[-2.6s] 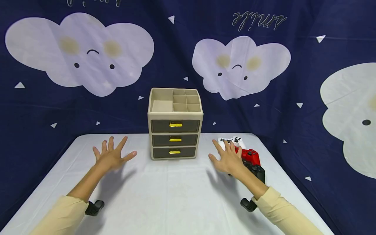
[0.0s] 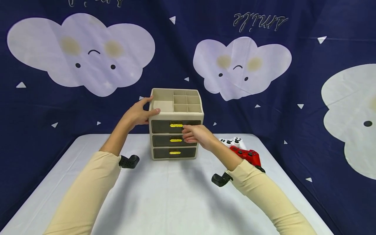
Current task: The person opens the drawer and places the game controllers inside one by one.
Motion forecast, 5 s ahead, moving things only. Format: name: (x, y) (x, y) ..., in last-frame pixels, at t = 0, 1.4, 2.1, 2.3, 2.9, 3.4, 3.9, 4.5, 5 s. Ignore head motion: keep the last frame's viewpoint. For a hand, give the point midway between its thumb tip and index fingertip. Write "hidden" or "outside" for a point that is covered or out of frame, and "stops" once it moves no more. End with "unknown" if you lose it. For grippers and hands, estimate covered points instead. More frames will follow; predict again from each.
translucent gray drawer with gold handle: (176, 126) (176, 127) (176, 135) (176, 138) (177, 147) stops
right hand: (182, 130) (178, 127) (180, 137) (180, 141) (180, 151) (181, 155) (194, 142) (220, 133) (241, 144)

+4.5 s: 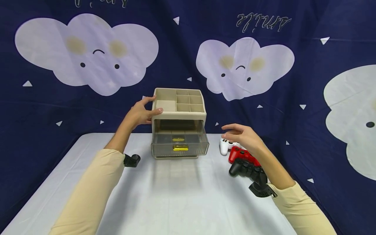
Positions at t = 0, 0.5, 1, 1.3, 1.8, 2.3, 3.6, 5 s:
black game controller: (248, 170) (248, 170) (248, 170) (248, 170) (249, 172) (247, 171) (241, 139) (192, 119)
right hand: (223, 133) (243, 143) (251, 157) (252, 164) (251, 169) (251, 170) (245, 140) (194, 119)

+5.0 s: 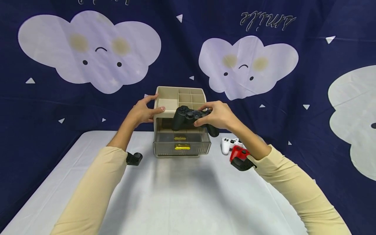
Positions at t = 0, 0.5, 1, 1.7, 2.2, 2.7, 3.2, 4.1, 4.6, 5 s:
black game controller: (196, 118) (183, 125) (179, 130) (178, 132) (178, 132) (178, 127) stops
right hand: (196, 118) (184, 125) (180, 130) (180, 133) (180, 132) (181, 125) (181, 126) (184, 155) (184, 151) (183, 147)

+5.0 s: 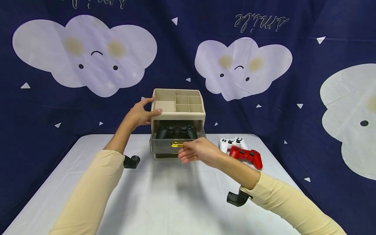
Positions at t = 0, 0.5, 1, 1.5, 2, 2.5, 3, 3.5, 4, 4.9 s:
translucent gray drawer with gold handle: (178, 144) (178, 137) (178, 132) (178, 128) stops
translucent gray drawer with gold handle: hidden hidden (177, 141) (177, 141) (177, 141) (177, 141) (177, 141) (177, 140) (177, 142) (177, 151)
right hand: (181, 149) (180, 139) (180, 134) (180, 130) (180, 127) (180, 129) (182, 142) (179, 142) (179, 143) (182, 155)

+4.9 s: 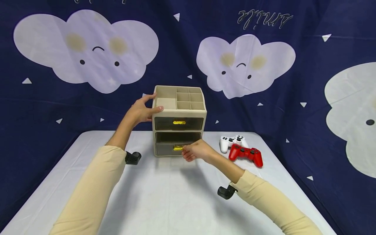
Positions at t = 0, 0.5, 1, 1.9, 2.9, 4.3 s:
translucent gray drawer with gold handle: (178, 148) (178, 155) (179, 159) stops
right hand: (183, 152) (183, 160) (183, 167) (195, 150) (241, 132) (249, 153)

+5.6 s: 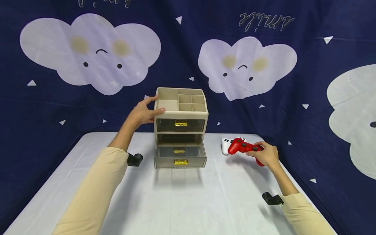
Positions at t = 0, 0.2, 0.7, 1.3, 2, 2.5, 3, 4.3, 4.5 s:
red game controller: (246, 148) (244, 144) (232, 137) (211, 135) (190, 138) (180, 141) (178, 145) stops
right hand: (251, 150) (250, 145) (238, 138) (216, 136) (194, 139) (184, 142) (181, 146) stops

